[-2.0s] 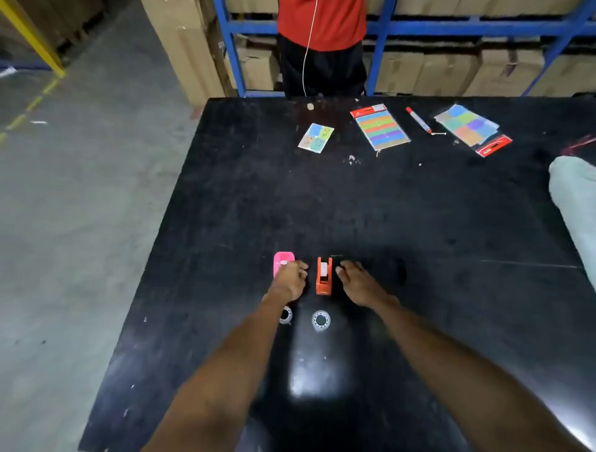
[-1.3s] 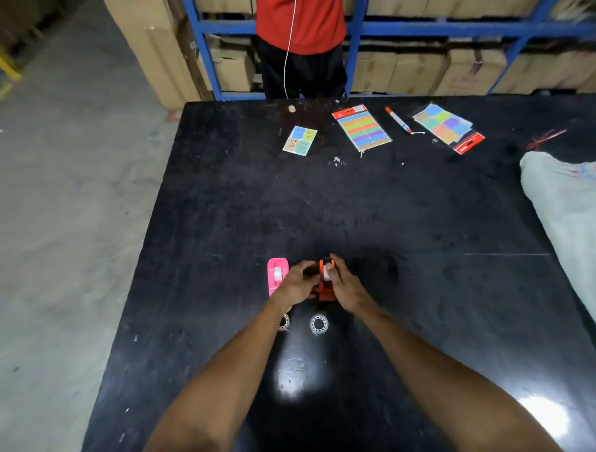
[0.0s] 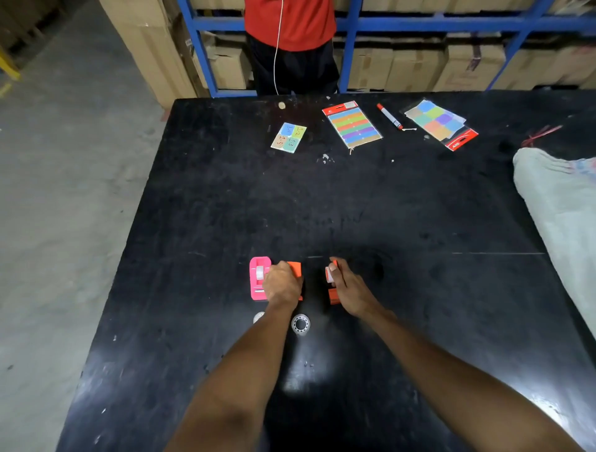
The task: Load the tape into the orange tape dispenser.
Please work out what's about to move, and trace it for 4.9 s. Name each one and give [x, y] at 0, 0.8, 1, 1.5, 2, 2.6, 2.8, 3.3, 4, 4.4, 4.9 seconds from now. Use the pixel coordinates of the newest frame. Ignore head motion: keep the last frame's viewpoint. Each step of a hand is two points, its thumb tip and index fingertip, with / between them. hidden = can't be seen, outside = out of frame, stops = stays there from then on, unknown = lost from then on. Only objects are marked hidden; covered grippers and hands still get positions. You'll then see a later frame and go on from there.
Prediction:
orange tape dispenser body: [332, 282] [333, 286] [345, 282] [360, 293] [348, 302] [323, 307] [321, 306] [327, 294] [336, 285] [340, 282] [328, 276]
orange dispenser side cover: [295, 277] [295, 281] [294, 282] [294, 285] [294, 285] [294, 285] [294, 285] [292, 288] [299, 271] [322, 274] [311, 279]
clear tape roll: [300, 324] [300, 324] [300, 324] [300, 324] [302, 325] [305, 301] [310, 297] [327, 281] [335, 274] [337, 272] [325, 265]
white tape core: [330, 274] [329, 270] [323, 273] [329, 330] stops
left hand: [302, 276]/[283, 271] [334, 282]/[330, 268] [326, 286]/[322, 270] [327, 334]/[330, 319] [311, 337]/[297, 307] [313, 315]/[309, 298] [316, 311]/[310, 291] [287, 291]/[292, 270] [293, 281]/[288, 262] [327, 271]/[320, 256] [315, 274]/[313, 256]
right hand: [333, 265]/[329, 262] [337, 264]/[329, 254] [352, 261]/[345, 250] [369, 271]/[360, 262] [352, 282]/[343, 277] [321, 289]/[312, 283] [319, 288]/[310, 284] [337, 279]/[318, 277] [341, 266]/[329, 265] [343, 264]/[331, 263] [335, 260]/[320, 256]

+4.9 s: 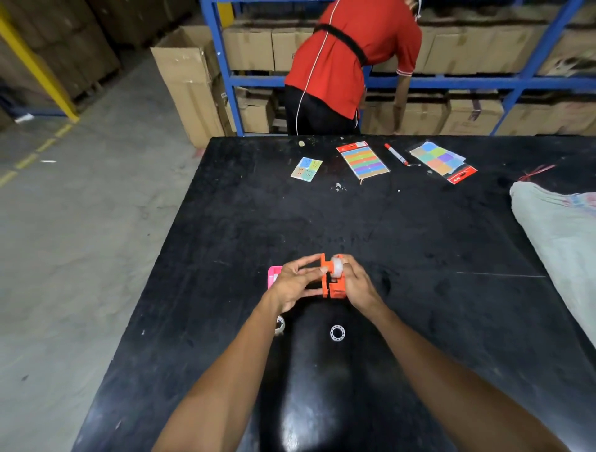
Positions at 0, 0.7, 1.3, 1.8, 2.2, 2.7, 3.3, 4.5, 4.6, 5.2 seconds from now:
orange tape dispenser body: [338, 279] [328, 276] [323, 270] [316, 265] [311, 266] [301, 262] [305, 261] [322, 282] stops
orange dispenser side cover: [324, 275] [318, 274] [315, 268] [309, 263] [303, 264] [294, 261] [298, 260] [316, 278] stops
clear tape roll: [336, 267] [325, 264] [321, 258] [313, 254] [308, 256] [299, 253] [304, 255] [322, 274] stops
left hand: [328, 271]/[326, 259] [321, 269]/[320, 257] [315, 264]/[320, 261] [308, 257]/[319, 258] [302, 259]/[312, 260] [293, 256]/[302, 258] [298, 255]/[305, 256] [316, 273]/[323, 270] [315, 277]/[324, 273] [311, 275]/[318, 270]
right hand: [345, 263]/[332, 260] [332, 255]/[321, 261] [329, 251]/[318, 257] [318, 253]/[312, 244] [314, 253]/[313, 255] [308, 278]/[308, 279] [311, 282]/[309, 282] [329, 278]/[324, 272] [329, 279]/[324, 271] [327, 283]/[323, 275]

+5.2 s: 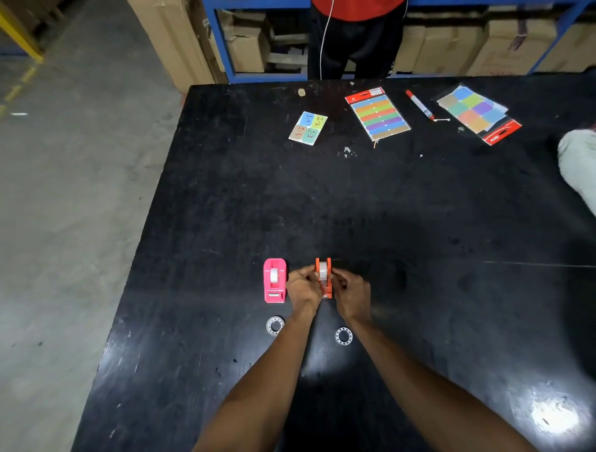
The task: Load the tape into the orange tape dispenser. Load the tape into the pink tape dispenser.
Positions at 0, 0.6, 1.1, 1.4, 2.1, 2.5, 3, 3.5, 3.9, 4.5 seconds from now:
clear tape roll: [275, 325] [275, 325] [275, 325] [275, 325] [275, 325] [275, 325] [275, 325] [275, 325] [270, 323] [256, 309]
white tape core: [274, 275] [274, 275] [274, 275] [275, 275] [274, 276] [266, 278] [293, 323] [296, 332] stops
small clear plastic spindle: hidden hidden hidden hidden hidden [256, 282] [245, 294] [236, 300] [234, 298] [239, 314]
left hand: [314, 272]/[322, 267] [278, 274]/[290, 260] [256, 306]/[252, 264] [268, 305]/[265, 257] [261, 306]/[260, 252] [251, 292]/[255, 283] [245, 299]/[246, 289] [237, 301]/[237, 288] [234, 302]/[236, 290] [244, 317]/[248, 307]
right hand: [332, 280]/[328, 270] [341, 268]/[335, 269] [277, 285]/[275, 271] [278, 280]/[277, 271] [273, 282]/[277, 275] [265, 288]/[269, 278] [294, 333]/[293, 312] [283, 350]/[292, 308] [264, 331]/[266, 311] [253, 327]/[255, 306]

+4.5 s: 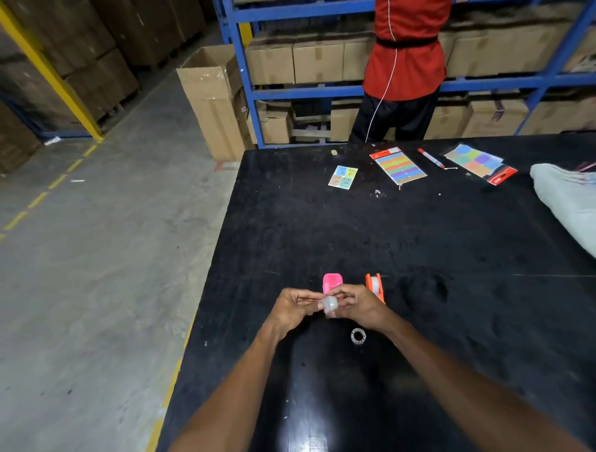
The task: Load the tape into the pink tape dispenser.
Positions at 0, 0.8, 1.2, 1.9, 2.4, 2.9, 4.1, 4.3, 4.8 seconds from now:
clear tape roll: [330, 304] [331, 310] [338, 304] [333, 297] [335, 286] stops
small clear plastic spindle: [320, 304] [325, 312] [332, 306] [329, 297] hidden hidden hidden hidden hidden
left hand: [325, 305]/[326, 298] [327, 317]/[326, 311] [335, 308]/[332, 307] [330, 300]/[332, 300] [324, 295]/[320, 275] [327, 293]/[327, 276] stops
right hand: [330, 318]/[329, 301] [330, 328]/[324, 304] [338, 317]/[332, 304] [333, 305]/[331, 299] [333, 291]/[332, 279] [334, 290]/[336, 286] [336, 280]/[335, 285] [338, 292]/[341, 295] [338, 311]/[338, 313]

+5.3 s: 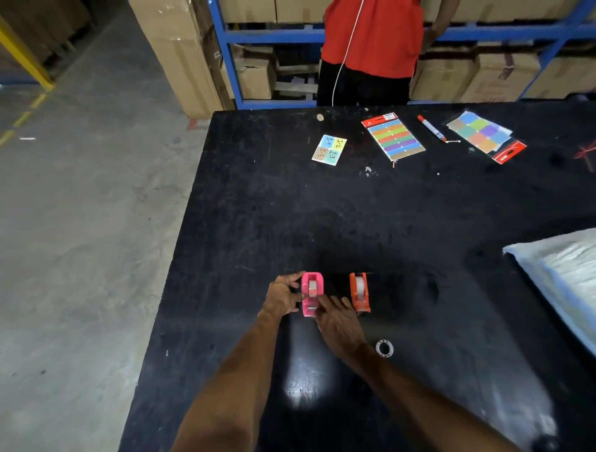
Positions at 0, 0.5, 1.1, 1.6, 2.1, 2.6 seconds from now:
white tape core: [384, 348] [383, 348] [382, 348] [348, 344] [278, 298] [278, 297]
white tape core: [338, 345] [338, 345] [341, 345] [291, 337] [238, 303] [254, 298]
left hand: [302, 288]/[307, 281] [296, 305]/[300, 286] [339, 366]/[345, 338] [290, 348]/[292, 331] [236, 310]/[238, 297] [248, 303]/[254, 280]
right hand: [325, 330]/[320, 320] [341, 325]/[344, 324] [382, 372]/[376, 341] [348, 353]/[345, 334] [282, 303]/[278, 292] [281, 302]/[279, 286]

